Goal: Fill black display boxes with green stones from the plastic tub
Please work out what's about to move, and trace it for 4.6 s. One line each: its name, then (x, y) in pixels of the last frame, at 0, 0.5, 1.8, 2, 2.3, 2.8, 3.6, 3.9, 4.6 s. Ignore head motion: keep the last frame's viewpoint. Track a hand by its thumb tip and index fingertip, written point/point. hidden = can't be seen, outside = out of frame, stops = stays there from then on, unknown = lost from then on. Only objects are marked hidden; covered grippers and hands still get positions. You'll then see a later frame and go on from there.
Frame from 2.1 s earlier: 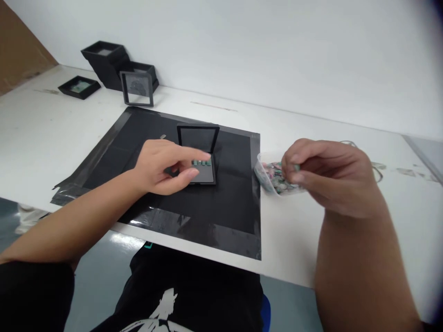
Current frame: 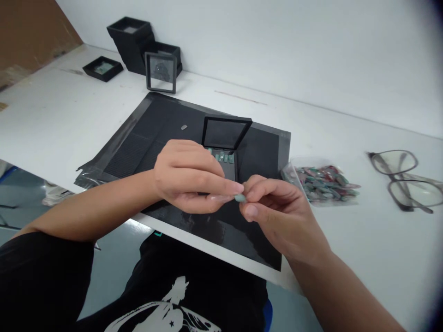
pale green stone: (239, 197) (244, 194) (266, 191) (265, 189) (254, 193) (235, 201) (204, 169) (205, 169) hidden
small translucent gray piece: (220, 197) (223, 197) hidden hidden (165, 156) stops
left hand: (236, 197)/(230, 191) (236, 196)/(229, 188) (186, 131)/(170, 136) (219, 149)/(210, 141) (241, 205)/(260, 183) (229, 211)/(243, 196) (201, 173)/(205, 167) (203, 173)/(206, 167) (203, 170)/(206, 170)
right hand: (241, 208)/(251, 201) (245, 197)/(244, 189) (260, 188)/(260, 188) (261, 187)/(260, 184) (254, 191)/(250, 188) (233, 198)/(229, 197) (250, 177)/(239, 176) (249, 179)/(238, 178) (245, 179)/(235, 179)

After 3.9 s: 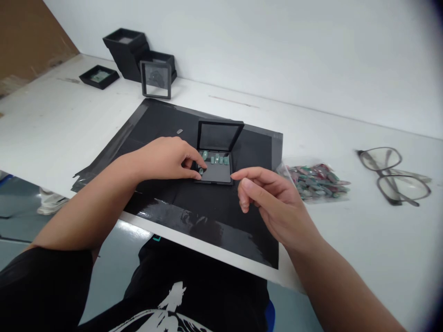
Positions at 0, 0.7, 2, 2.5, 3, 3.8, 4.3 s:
clear plastic tub of stones: (314, 182) (314, 182) (276, 189) (283, 191) stops
left hand: (200, 176)/(203, 169) (199, 172)/(202, 173) (235, 219)/(227, 210) (233, 216)/(224, 208) (233, 214)/(224, 207) (231, 210)/(221, 204) (231, 208)/(221, 203)
right hand: (242, 179)/(232, 178) (239, 179)/(229, 180) (263, 182)/(266, 184) (277, 182)/(278, 182) (282, 181)/(289, 179) (296, 173)/(291, 174) (291, 176)/(282, 176)

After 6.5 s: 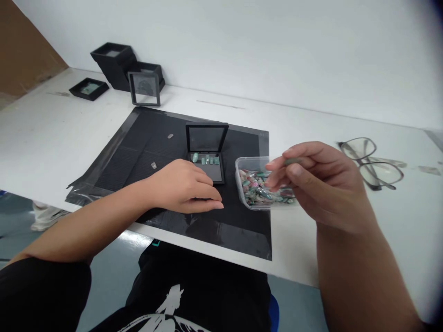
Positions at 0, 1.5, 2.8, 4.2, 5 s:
gray-green stone: (291, 162) (229, 201) (202, 217) (202, 171) (200, 171)
left hand: (220, 207)/(219, 202) (229, 207)/(225, 202) (154, 93)/(172, 135) (190, 144)/(201, 169) (191, 144)/(201, 169)
right hand: (290, 166)/(286, 156) (227, 208)/(232, 212) (203, 224)/(200, 211) (203, 175)/(200, 165) (202, 175)/(201, 172)

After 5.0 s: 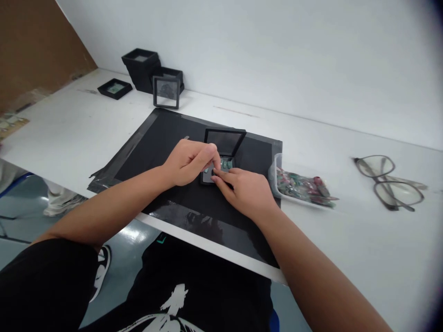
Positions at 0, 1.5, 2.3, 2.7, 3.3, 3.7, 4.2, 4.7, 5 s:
shiny lime green stone: hidden hidden (280, 176) (290, 171) (270, 190) (247, 210) (309, 169) hidden hidden
left hand: (214, 145)/(218, 170) (241, 203)/(250, 198) (239, 190)/(242, 188) (238, 192)/(242, 189) (250, 201)/(263, 182) (252, 221)/(258, 205) (247, 206)/(250, 196) (240, 181)/(236, 183) (238, 183)/(237, 184)
right hand: (215, 177)/(213, 174) (289, 185)/(289, 183) (283, 179)/(278, 179) (292, 175)/(290, 172) (271, 189)/(268, 192) (249, 209)/(248, 213) (314, 172)/(314, 176) (273, 188)/(267, 182) (279, 193)/(277, 194)

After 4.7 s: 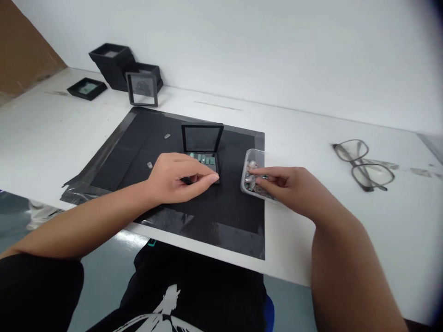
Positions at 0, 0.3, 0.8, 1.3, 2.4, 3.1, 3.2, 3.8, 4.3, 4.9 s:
left hand: (216, 178)/(214, 180) (215, 180)/(215, 181) (215, 179)/(214, 180) (216, 183)/(214, 184) (211, 180)/(212, 182) (162, 195)/(213, 183) (166, 193)/(214, 183) (207, 180)/(206, 188) (209, 180)/(206, 187) (211, 181)/(206, 188)
right hand: (256, 181)/(250, 175) (261, 186)/(261, 186) (272, 187)/(269, 188) (262, 180)/(257, 172) (273, 168)/(282, 174) (276, 166)/(278, 175) (278, 168)/(280, 177) (268, 173)/(286, 180) (282, 173)/(279, 171) (256, 182)/(255, 184)

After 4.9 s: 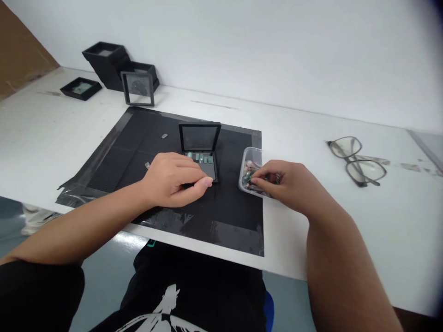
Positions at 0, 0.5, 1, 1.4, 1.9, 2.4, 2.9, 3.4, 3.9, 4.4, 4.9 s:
glossy green stone: hidden hidden hidden hidden hidden (257, 177) (278, 154) (222, 192) (213, 201) (206, 190) (213, 195)
left hand: (209, 180)/(205, 187) (209, 181)/(205, 187) (210, 182)/(207, 187) (210, 183)/(206, 188) (209, 183)/(205, 187) (210, 182)/(206, 188) (208, 182)/(205, 187) (216, 194)/(220, 186) (208, 196)/(211, 200) (194, 188)/(196, 194) (205, 197)/(200, 203)
right hand: (254, 180)/(253, 182) (257, 180)/(255, 178) (254, 181)/(251, 180) (262, 174)/(260, 175) (270, 171)/(267, 173) (262, 181)/(262, 181) (277, 158)/(268, 153) (227, 196)/(221, 191) (223, 200)/(209, 201) (213, 200)/(203, 192) (218, 199)/(209, 202)

